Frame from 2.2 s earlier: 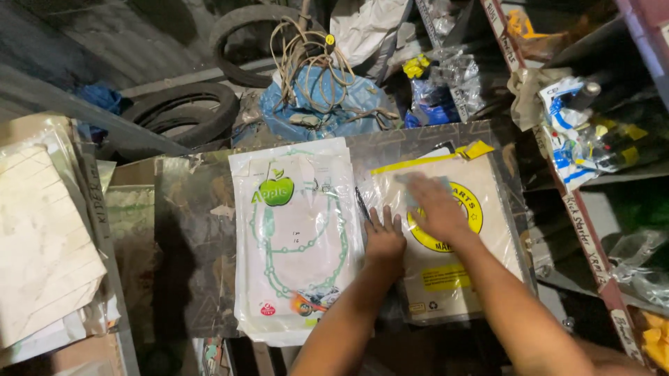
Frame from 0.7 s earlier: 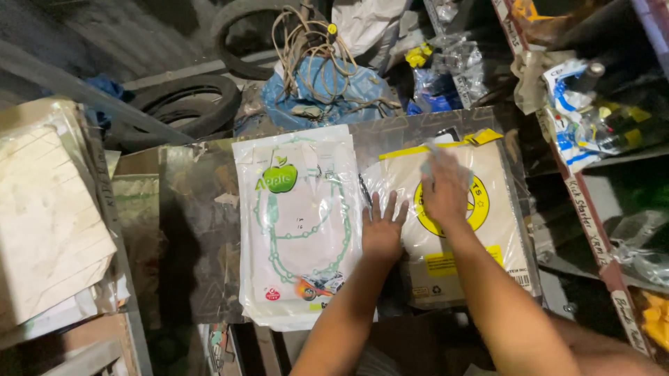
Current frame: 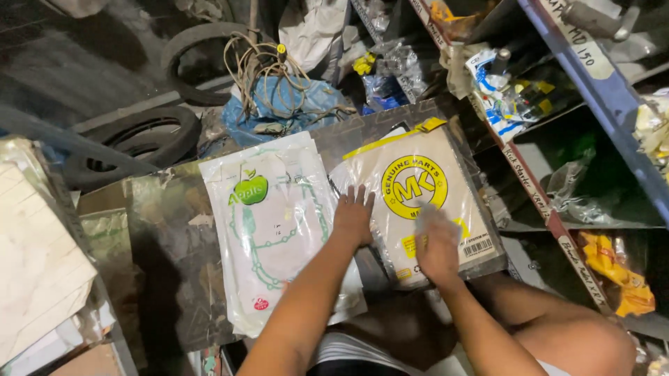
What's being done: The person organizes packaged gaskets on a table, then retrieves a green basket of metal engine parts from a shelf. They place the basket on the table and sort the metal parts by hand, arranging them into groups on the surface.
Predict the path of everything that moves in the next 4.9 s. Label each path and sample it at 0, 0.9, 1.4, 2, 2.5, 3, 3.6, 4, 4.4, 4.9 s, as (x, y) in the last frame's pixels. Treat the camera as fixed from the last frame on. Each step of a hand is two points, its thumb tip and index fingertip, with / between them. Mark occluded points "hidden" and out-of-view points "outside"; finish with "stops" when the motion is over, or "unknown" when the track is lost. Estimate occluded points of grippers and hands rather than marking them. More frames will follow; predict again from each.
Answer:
small grey-green wiping cloth: (428, 216) (464, 222) (481, 208) (469, 196) (507, 233) (439, 207) (436, 204) (398, 180) (390, 187) (391, 191)
yellow-topped MK Makoto gasket packet: (420, 204) (420, 204) (427, 200) (427, 204) (480, 184) (442, 217) (430, 219) stops
left hand: (372, 244)/(371, 194) (363, 226)/(369, 188) (396, 211)/(372, 182) (410, 219)/(386, 192) (457, 173)/(447, 171) (393, 212)/(383, 193) (373, 228)/(364, 191) (380, 228)/(359, 179) stops
right hand: (413, 233)/(424, 208) (441, 230)/(458, 206) (472, 207)/(486, 196) (456, 197)/(483, 186) (473, 198)/(474, 188) (422, 207)/(440, 196) (416, 209)/(432, 187) (379, 200)/(373, 184) (374, 203)/(375, 190) (361, 223)/(361, 200)

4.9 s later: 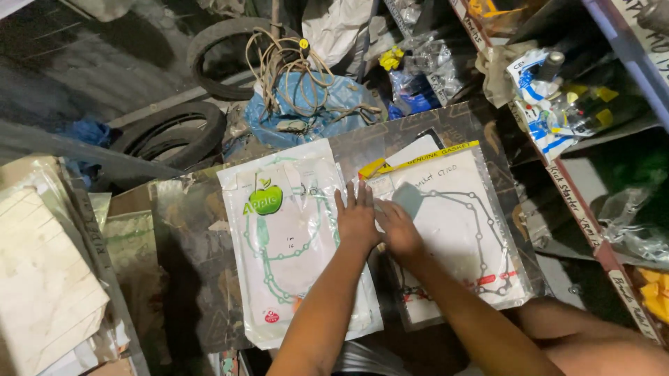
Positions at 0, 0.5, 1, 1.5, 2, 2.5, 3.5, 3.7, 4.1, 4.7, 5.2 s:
small grey-green wiping cloth: (405, 201) (399, 200) (409, 213) (420, 227) (403, 214) (403, 247) (495, 206) (507, 199) (512, 195) (375, 229) (451, 219)
yellow-topped MK Makoto gasket packet: (445, 233) (445, 233) (445, 233) (434, 219) (435, 205) (438, 202) (439, 204) (436, 205) (438, 202) (315, 244) (299, 241)
black and white FCCI Dragbike gasket packet: (416, 148) (416, 148) (416, 148) (416, 148) (416, 148) (416, 148) (416, 148) (416, 148) (416, 148) (416, 148) (435, 228)
left hand: (390, 239)/(367, 189) (389, 240)/(368, 189) (387, 238)/(367, 188) (369, 226)/(378, 189) (366, 217)/(369, 193) (370, 215)/(372, 191) (388, 222)/(371, 205) (400, 224)/(377, 212) (401, 219)/(394, 212) (265, 262)/(245, 248) (414, 282)/(394, 248)
right hand: (373, 234)/(373, 209) (386, 223)/(379, 204) (403, 237)/(399, 212) (421, 248)/(412, 224) (383, 246)/(391, 226) (416, 274)/(415, 261) (488, 244)/(512, 221) (491, 234)/(513, 216) (489, 221)/(505, 212) (375, 250)/(379, 250) (471, 240)/(470, 228)

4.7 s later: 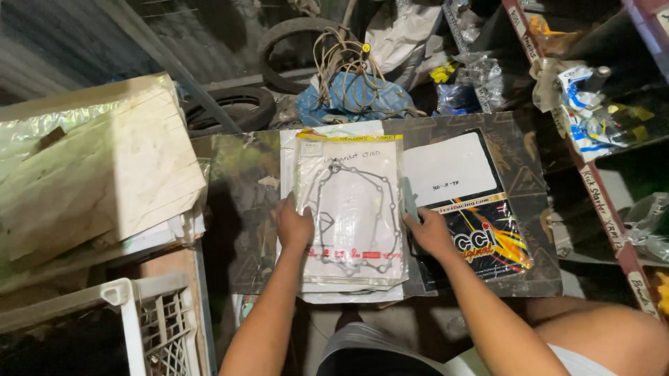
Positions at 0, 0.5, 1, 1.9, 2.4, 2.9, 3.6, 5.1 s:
small grey-green wiping cloth: (409, 201) (474, 211) (438, 199) (432, 142) (458, 163) (520, 175) (537, 224) (549, 208)
yellow-topped MK Makoto gasket packet: (349, 209) (337, 202) stops
black and white FCCI Dragbike gasket packet: (464, 209) (461, 213) (488, 208) (478, 205) (478, 205) (478, 205) (478, 205) (488, 201)
left hand: (308, 208)/(292, 194) (436, 250)/(422, 221) (430, 228)/(427, 202) (427, 213)/(425, 211) (433, 216)/(424, 194) (437, 226)/(429, 194) (433, 227)/(428, 204) (445, 232)/(432, 203)
right hand: (405, 218)/(408, 221) (490, 232)/(491, 220) (432, 236)/(431, 220) (434, 164)/(442, 158) (460, 190)/(465, 177) (469, 207)/(490, 190) (492, 234)/(513, 219) (516, 236)/(541, 221)

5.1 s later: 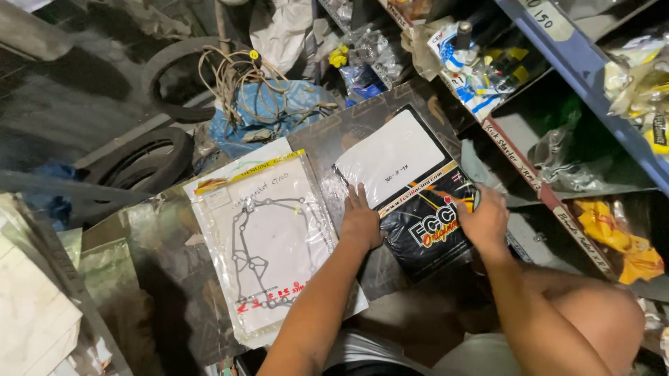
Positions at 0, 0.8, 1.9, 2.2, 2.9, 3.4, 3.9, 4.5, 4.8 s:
small grey-green wiping cloth: (477, 169) (447, 197) (418, 203) (448, 191) (374, 191) (413, 147) (391, 122) (440, 147) (444, 160)
black and white FCCI Dragbike gasket packet: (414, 190) (407, 146) (389, 185) (383, 179) (383, 179) (383, 179) (383, 179) (383, 182) (390, 189)
left hand: (385, 237)/(365, 211) (401, 180)/(411, 175) (363, 241)/(347, 200) (375, 242)/(346, 199) (368, 238)/(344, 201) (371, 233)/(349, 200) (365, 226)/(350, 202) (368, 224)/(352, 194) (376, 217)/(346, 187)
right hand: (457, 208)/(474, 184) (417, 226)/(425, 196) (403, 242)/(407, 222) (419, 231)/(425, 213) (383, 224)/(386, 196) (390, 184)/(399, 162) (364, 160)/(368, 140) (433, 154)/(445, 140) (441, 168)/(457, 157)

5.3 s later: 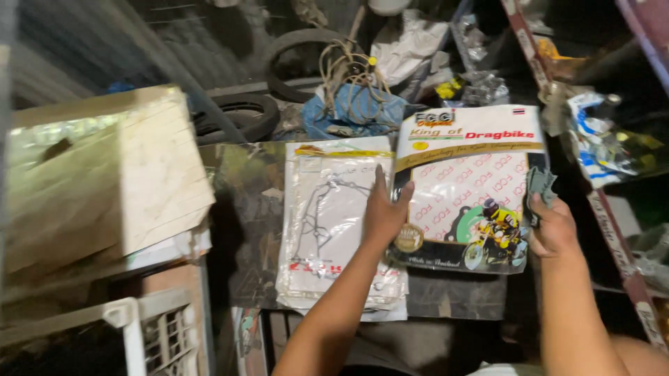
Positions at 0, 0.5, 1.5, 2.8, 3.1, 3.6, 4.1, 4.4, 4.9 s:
small grey-green wiping cloth: (539, 188) (402, 224) (473, 251) hidden hidden hidden hidden hidden hidden
black and white FCCI Dragbike gasket packet: (465, 189) (348, 221) (355, 227) (318, 229) (309, 287) (118, 309) outside outside outside
stack of white Apple gasket packets: (286, 219) (286, 219) (349, 319) (374, 316) (387, 335) (336, 319) (239, 251) (187, 226) (68, 174)
left hand: (411, 189)/(388, 176) (310, 223)/(292, 208) (324, 246)/(302, 245) (276, 277)/(263, 256) (285, 353)/(246, 307) outside/(112, 365) outside outside outside
right hand: (532, 198)/(524, 189) (404, 230)/(408, 219) (377, 264)/(399, 260) (374, 216)/(382, 197) (375, 217)/(378, 187) (288, 191)/(280, 157) (284, 127)/(232, 107) (159, 236)/(142, 240) (8, 151)/(71, 178)

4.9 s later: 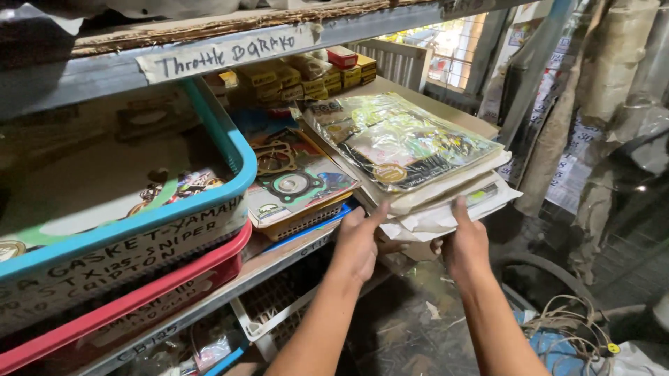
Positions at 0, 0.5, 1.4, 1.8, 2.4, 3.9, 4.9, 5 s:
black and white FCCI Dragbike gasket packet: (395, 138) (389, 128) (357, 86) (357, 86) (357, 86) (357, 86) hidden hidden
stack of white Apple gasket packets: (444, 209) (435, 189) (399, 131) (399, 131) (399, 131) (399, 131) hidden hidden
turquoise plastic gasket basket: (110, 198) (110, 198) (110, 198) (110, 198) (110, 198) (138, 136) (189, 132) (199, 132)
left hand: (389, 200)/(382, 202) (388, 202)/(386, 198) (370, 217)/(362, 204) (289, 258)/(286, 245) (42, 298)/outside outside/(64, 235) (117, 200)/(117, 195) (124, 200)/(135, 184)
right hand: (460, 195)/(446, 211) (431, 193)/(427, 214) (400, 202)/(390, 211) (348, 228)/(341, 229) (300, 200)/(324, 145) (273, 118)/(274, 107) (292, 127)/(288, 112) (297, 132)/(301, 120)

